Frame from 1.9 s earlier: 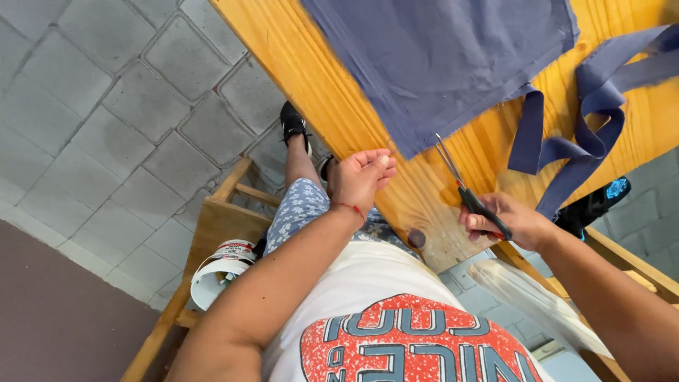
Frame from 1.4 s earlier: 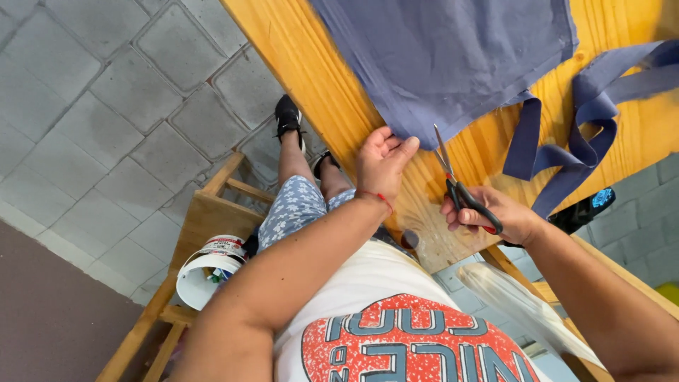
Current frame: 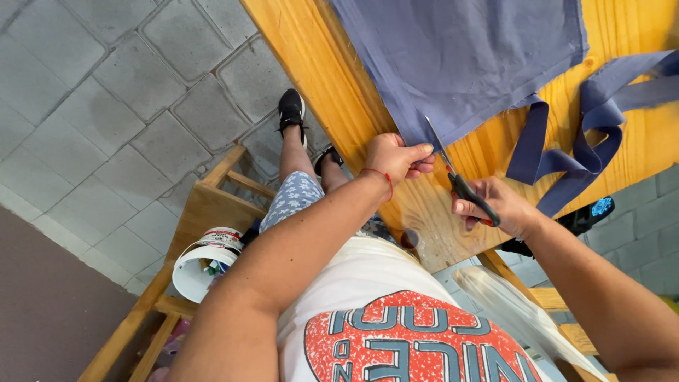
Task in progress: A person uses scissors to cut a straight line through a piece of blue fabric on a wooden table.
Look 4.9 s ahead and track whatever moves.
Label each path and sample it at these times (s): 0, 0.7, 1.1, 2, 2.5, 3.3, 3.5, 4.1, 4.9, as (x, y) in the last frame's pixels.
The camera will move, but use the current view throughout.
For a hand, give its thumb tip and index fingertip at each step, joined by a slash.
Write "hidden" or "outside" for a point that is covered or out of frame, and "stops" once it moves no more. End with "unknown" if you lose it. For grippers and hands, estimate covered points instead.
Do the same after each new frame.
black and red scissors: (456, 180) (451, 175) (446, 164) (446, 163) (445, 156) (442, 150) (441, 148) (437, 130) (435, 128)
large piece of blue fabric: (462, 55) (461, 53) (459, 51) (459, 49) (459, 47) (458, 40) (458, 39) (459, 35) (456, 29)
left hand: (431, 147)/(421, 149) (430, 149)/(426, 152) (431, 149)/(426, 151) (414, 117)/(399, 121) (417, 120)/(402, 122) (415, 119)/(403, 123) (413, 101)/(395, 108) (407, 90)/(388, 90) (404, 89)/(386, 89)
right hand: (445, 207)/(460, 211) (439, 203)/(454, 210) (435, 188)/(450, 198) (438, 193)/(454, 198) (432, 182)/(447, 191) (429, 180)/(446, 188) (430, 181)/(446, 189) (433, 159)/(440, 169) (426, 160)/(440, 168)

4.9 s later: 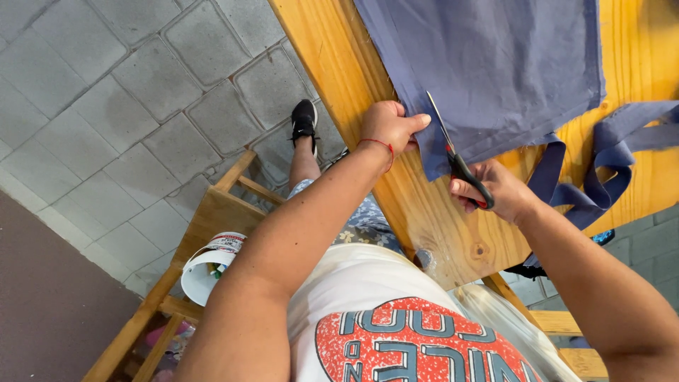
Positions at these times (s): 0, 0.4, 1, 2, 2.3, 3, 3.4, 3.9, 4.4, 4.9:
black and red scissors: (453, 156) (452, 151) (448, 141) (446, 131) (443, 121) (441, 123) (440, 125) (438, 116) (429, 101) (430, 101)
large piece of blue fabric: (483, 70) (484, 70) (483, 65) (481, 57) (480, 51) (480, 48) (479, 37) outside outside outside
left hand: (424, 116)/(406, 113) (425, 118)/(407, 115) (429, 119)/(412, 118) (419, 89)/(401, 97) (421, 86)/(406, 95) (421, 89)/(408, 97) (421, 67)/(405, 77) (408, 74)/(391, 83) (410, 76)/(389, 81) (411, 75)/(387, 78)
right hand: (443, 186)/(456, 195) (440, 179)/(450, 190) (438, 170)/(449, 180) (443, 162)/(452, 175) (438, 151)/(444, 163) (431, 155)/(444, 164) (429, 158)/(442, 166) (440, 146)/(447, 153) (430, 129)/(429, 147) (429, 129)/(429, 147)

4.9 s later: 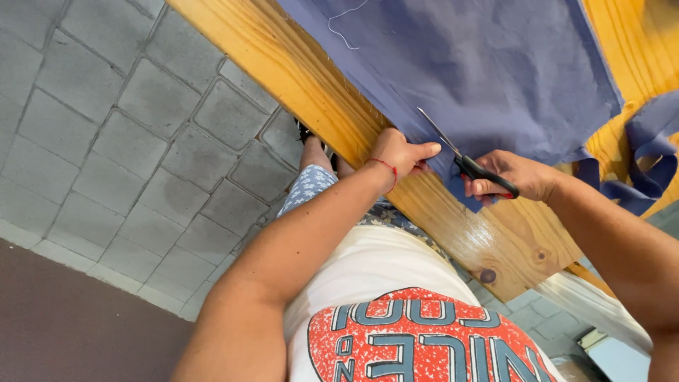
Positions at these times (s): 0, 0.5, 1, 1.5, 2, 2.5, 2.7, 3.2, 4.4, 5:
black and red scissors: (464, 160) (462, 160) (461, 160) (459, 158) (451, 150) (451, 150) (451, 150) (442, 138) (439, 137) (431, 123)
large piece of blue fabric: (469, 74) (472, 75) (469, 73) (469, 71) (467, 70) (466, 67) (466, 67) (465, 65) (463, 61) (460, 57)
left hand: (441, 145)/(420, 153) (441, 145)/(426, 154) (440, 145)/(425, 150) (415, 124)/(405, 130) (416, 125)/(407, 131) (418, 124)/(409, 131) (418, 125)/(408, 132) (419, 126)/(409, 132) (393, 99)/(383, 108) (395, 99)/(386, 108)
right hand: (471, 189)/(474, 196) (463, 193)/(472, 193) (463, 194)/(472, 192) (457, 191)/(467, 194) (451, 184)/(461, 187) (450, 186)/(461, 188) (450, 186)/(462, 187) (442, 171)/(450, 174) (439, 173)/(452, 174) (432, 158)/(446, 161)

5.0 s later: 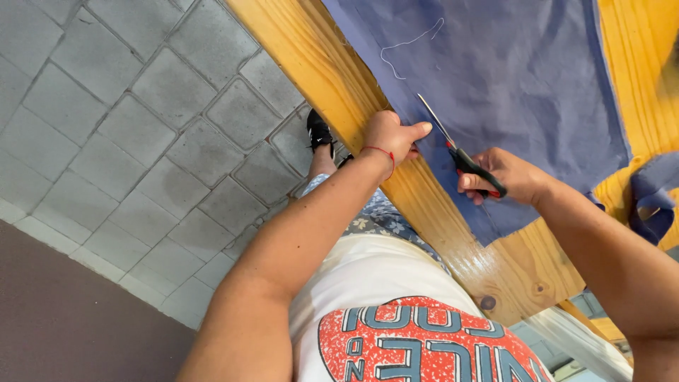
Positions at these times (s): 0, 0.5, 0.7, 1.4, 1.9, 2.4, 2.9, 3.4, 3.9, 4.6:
black and red scissors: (456, 152) (455, 152) (454, 151) (453, 141) (449, 137) (448, 137) (448, 135) (439, 121) (439, 121) (428, 107)
large piece of blue fabric: (492, 95) (492, 94) (492, 94) (492, 90) (490, 89) (490, 85) (488, 80) (486, 78) (486, 77) (484, 70)
left hand: (427, 125)/(414, 132) (425, 125)/(414, 133) (426, 126)/(415, 133) (413, 105)/(403, 112) (413, 107)/(404, 113) (413, 106)/(403, 112) (403, 82)/(395, 89) stops
right hand: (454, 184)/(466, 189) (452, 187)/(464, 190) (452, 187)/(464, 190) (450, 175)/(461, 180) (446, 171)/(458, 176) (444, 174)/(456, 177) (445, 171)/(456, 175) (433, 154)/(447, 160) (432, 156)/(447, 161) (424, 141)/(441, 150)

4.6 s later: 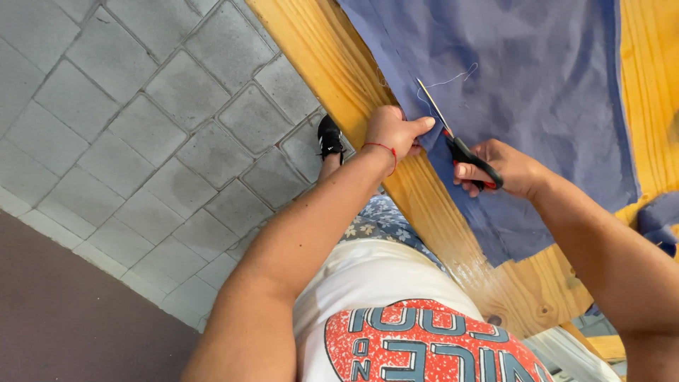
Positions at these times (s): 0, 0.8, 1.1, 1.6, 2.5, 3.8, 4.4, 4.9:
black and red scissors: (453, 141) (450, 141) (451, 144) (453, 134) (445, 128) (445, 129) (435, 107) (434, 108)
large piece of blue fabric: (509, 111) (509, 111) (506, 108) (486, 63) (493, 74) (493, 68) (492, 62) (493, 60)
left hand: (432, 120)/(424, 124) (436, 117)/(426, 123) (416, 84)/(399, 88) (415, 97)/(393, 102) (413, 100)/(404, 105) (397, 68)/(385, 75) stops
right hand: (448, 173)/(462, 181) (445, 174)/(460, 183) (445, 176)/(458, 184) (464, 158)/(453, 173) (435, 158)/(447, 167) (433, 162)/(446, 168) (427, 140)/(441, 149) (427, 143)/(443, 151)

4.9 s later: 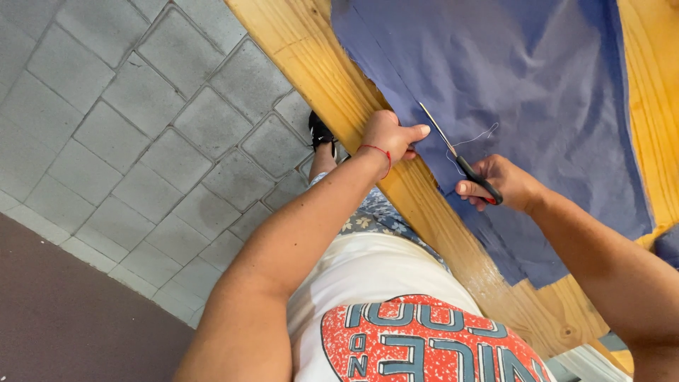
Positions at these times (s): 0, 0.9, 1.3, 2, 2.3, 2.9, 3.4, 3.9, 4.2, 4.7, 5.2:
black and red scissors: (458, 159) (449, 144) (449, 144) (441, 131) (440, 129) (441, 132) (437, 122) (435, 117) (435, 117) (436, 117) (430, 102)
large piece of blue fabric: (511, 121) (510, 114) (510, 112) (508, 109) (508, 107) (508, 105) (506, 101) (504, 96) stops
left hand: (425, 126)/(414, 132) (415, 110)/(404, 114) (414, 110)/(405, 116) (418, 112)/(407, 118) (416, 112)/(403, 119) (404, 82)/(392, 95) (402, 83)/(392, 90) (401, 81)/(393, 90) (402, 83)/(393, 90) stops
right hand: (454, 192)/(467, 197) (443, 176)/(456, 187) (445, 177)/(457, 184) (433, 163)/(453, 177) (431, 160)/(448, 171) (434, 163)/(450, 171) (428, 150)/(441, 164) (426, 146)/(440, 156) (426, 148)/(441, 158) (428, 149)/(442, 157) (416, 130)/(436, 145)

